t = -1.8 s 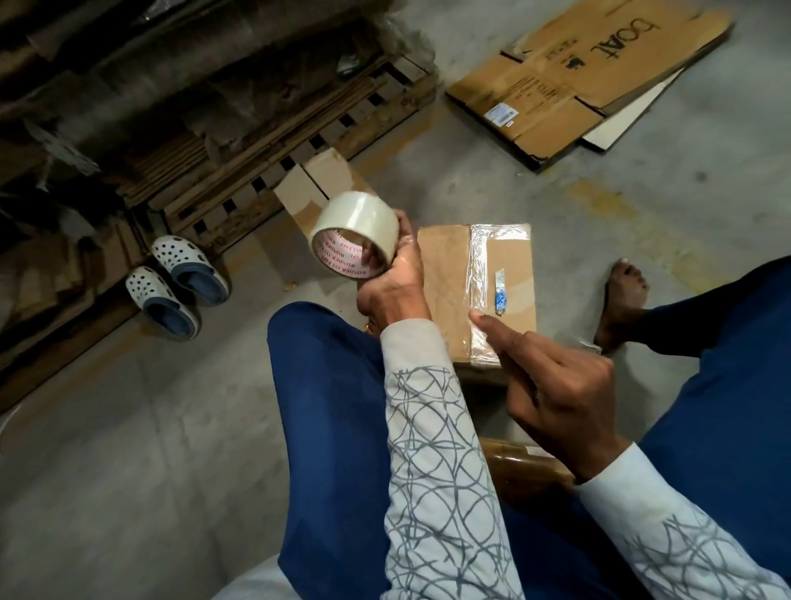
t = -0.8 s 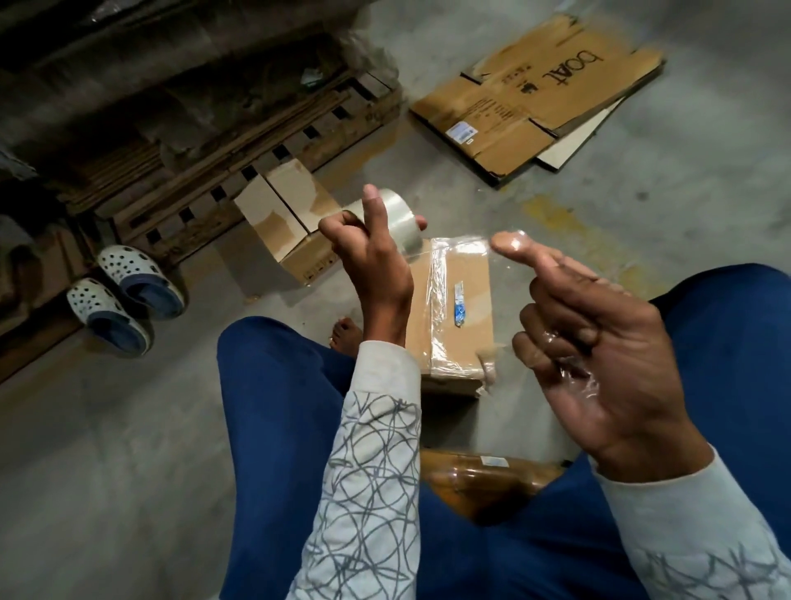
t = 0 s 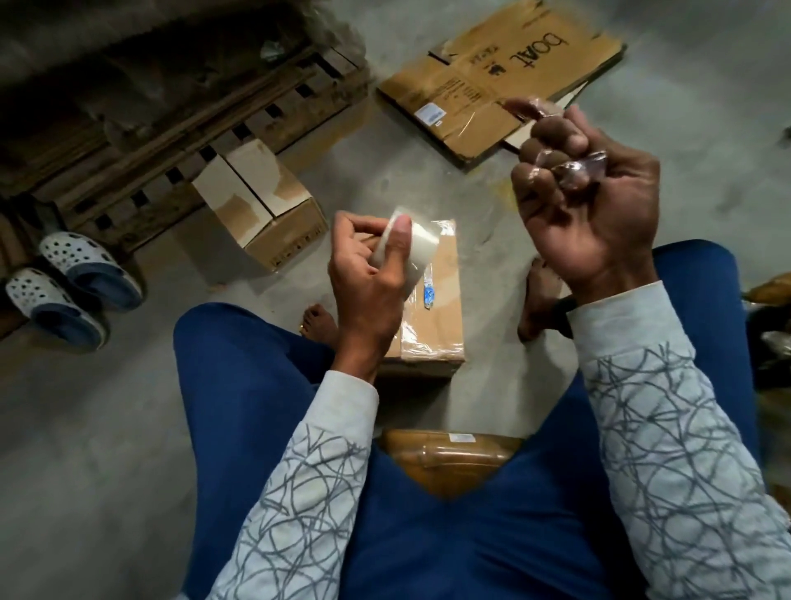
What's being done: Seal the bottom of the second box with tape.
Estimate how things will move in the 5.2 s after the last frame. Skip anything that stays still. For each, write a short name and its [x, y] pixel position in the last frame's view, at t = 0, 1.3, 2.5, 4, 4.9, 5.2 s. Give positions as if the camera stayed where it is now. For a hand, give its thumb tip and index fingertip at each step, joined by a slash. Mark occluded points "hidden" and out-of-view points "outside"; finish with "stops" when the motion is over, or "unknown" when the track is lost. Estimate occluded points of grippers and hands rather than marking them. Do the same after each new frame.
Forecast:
roll of clear tape: [407, 249] [356, 243] [335, 213] [379, 204] [320, 229] [338, 247]
crumpled strip of clear tape: [578, 167] [510, 228] [651, 276] [675, 289] stops
left hand: [402, 221]/[384, 227] [331, 249]/[318, 245] [316, 243]/[304, 237] [392, 227]/[378, 198] [332, 240]/[316, 226] [341, 246]/[312, 210]
right hand: [550, 129]/[502, 127] [543, 222]/[533, 231] [546, 273]/[526, 266] [438, 204]/[458, 172] [403, 273]/[407, 252] [418, 256]/[414, 247]

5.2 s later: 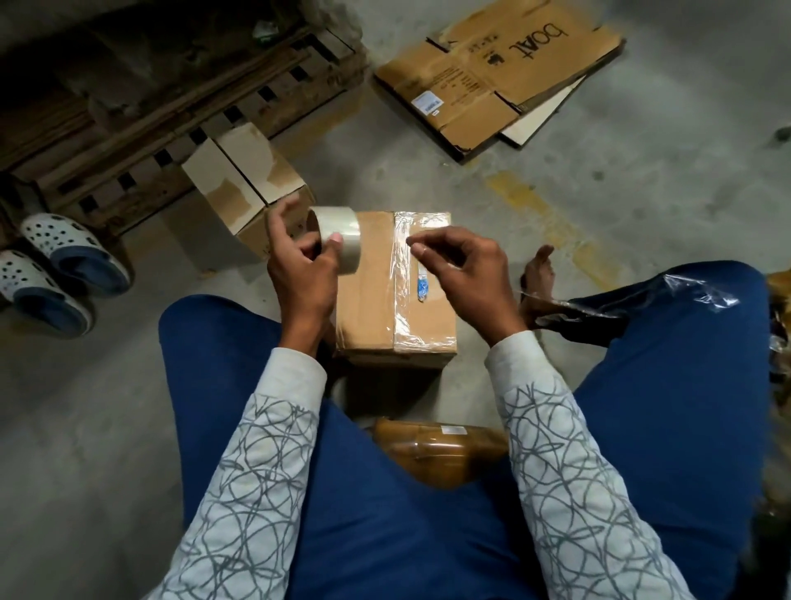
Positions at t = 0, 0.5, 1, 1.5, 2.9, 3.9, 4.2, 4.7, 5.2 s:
roll of clear tape: [334, 239] [347, 318] [334, 354] [311, 363] [349, 363] [378, 339] [433, 349] [428, 355] [360, 341]
small blue-handled blade: [423, 285] [423, 285] [420, 279] [413, 257] [399, 289] [505, 256] [506, 266] [507, 307] [542, 196]
left hand: [337, 237]/[308, 199] [376, 263]/[376, 276] [365, 315]/[367, 317] [340, 333]/[341, 331] [372, 338]/[372, 340] [374, 297]/[376, 303] [457, 323]/[456, 325] [449, 324]/[455, 327] [374, 306]/[377, 305]
right hand: [415, 250]/[410, 241] [461, 214]/[445, 190] [414, 279]/[431, 290] [421, 276]/[423, 279] [402, 335]/[396, 314] [489, 252]/[514, 282] [484, 245]/[475, 289] [490, 281]/[475, 316] [525, 186]/[516, 227]

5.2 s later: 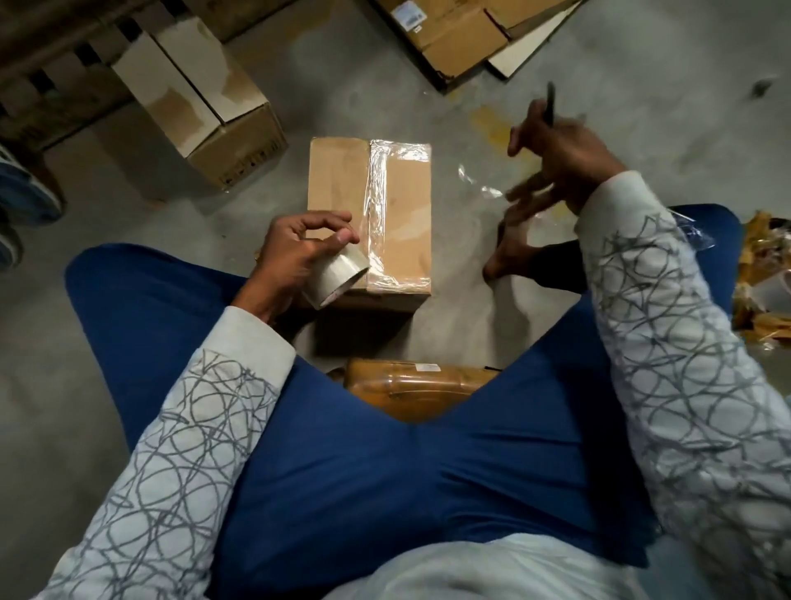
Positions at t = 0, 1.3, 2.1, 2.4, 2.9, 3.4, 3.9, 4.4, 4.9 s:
roll of clear tape: [335, 275] [370, 262] [398, 235] [408, 236] [427, 228] [431, 228] [435, 250] [445, 248] [476, 216]
small blue-handled blade: [550, 109] [399, 243] [407, 254] [429, 225] [469, 201] [472, 200] [459, 221] [458, 221] [481, 206]
left hand: [351, 238]/[355, 236] [368, 210]/[370, 213] [340, 222]/[350, 215] [361, 240]/[370, 221] [366, 262]/[373, 249] [395, 269]/[396, 260] [388, 273]/[391, 256] [374, 224]/[384, 241] [461, 172]/[460, 183]
right hand: [523, 106]/[509, 154] [397, 252]/[388, 252] [411, 261]/[404, 245] [427, 240]/[422, 227] [463, 220]/[454, 206] [464, 219]/[457, 206] [458, 233]/[452, 227] [462, 225]/[458, 218] [479, 214]/[477, 209]

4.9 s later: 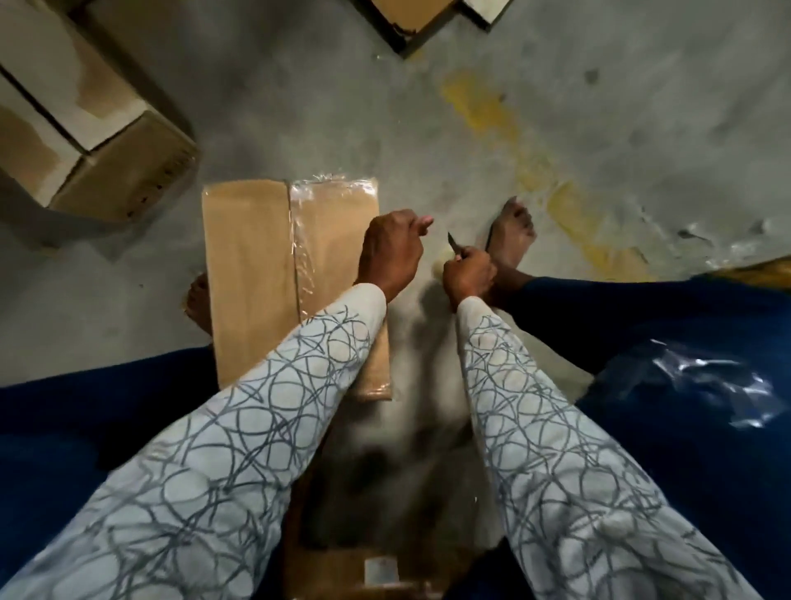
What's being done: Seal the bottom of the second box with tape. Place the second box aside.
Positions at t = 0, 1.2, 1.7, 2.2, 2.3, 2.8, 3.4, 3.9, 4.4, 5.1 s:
roll of clear tape: [450, 264] [438, 231] stops
brown cardboard box: [297, 287] [309, 290] [200, 164] [249, 199] [243, 195] [286, 254] [291, 257] [290, 251] [279, 272] [286, 275]
small blue-handled blade: [456, 246] [429, 180] stops
left hand: [422, 221]/[423, 233] [224, 287]/[197, 267] [51, 276]/[99, 282] [122, 306]/[146, 280] [134, 312]/[150, 281] [267, 324]/[260, 309] [325, 367]/[305, 310] [300, 283]/[295, 268] [264, 334]/[240, 300] [241, 342]/[195, 338]
right hand: [453, 264]/[451, 249] [385, 249]/[378, 254] [389, 145]/[337, 165] [384, 230]/[339, 250] [394, 222]/[344, 245] [403, 247]/[366, 268] [331, 345]/[331, 296] [303, 282]/[339, 278] [305, 354]/[294, 320] [345, 342]/[387, 319]

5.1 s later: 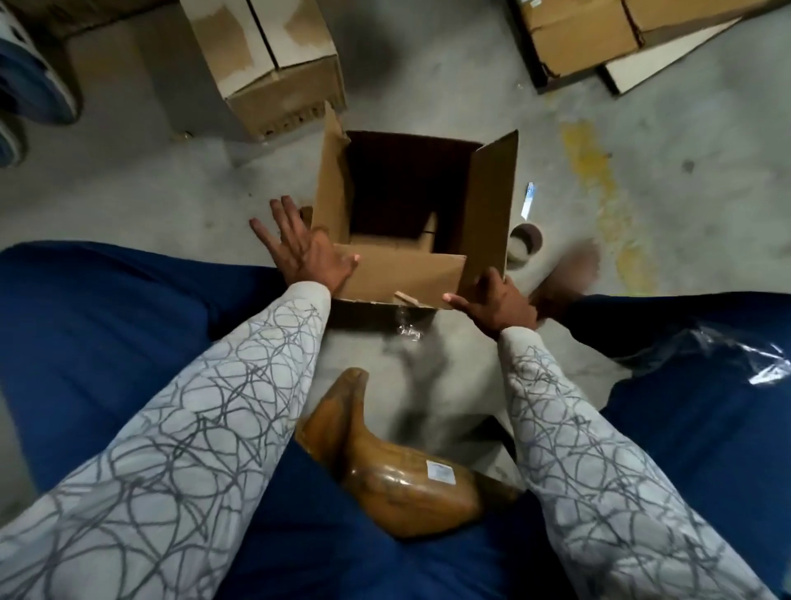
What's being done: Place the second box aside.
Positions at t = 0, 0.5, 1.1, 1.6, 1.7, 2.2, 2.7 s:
brown cardboard box: [408, 223] [410, 214] [397, 224] [399, 225] [399, 226] [428, 49] outside
left hand: [357, 261]/[317, 245] [380, 223]/[419, 147] [373, 248]/[379, 208] [369, 279]/[351, 259] [371, 282]/[324, 261] [395, 124]/[356, 90] [383, 90]/[356, 44]
right hand: [446, 291]/[478, 289] [442, 266]/[463, 239] [409, 281]/[412, 266] [430, 291]/[464, 279] [421, 286]/[453, 280] [456, 112]/[493, 101] [384, 70]/[391, 41]

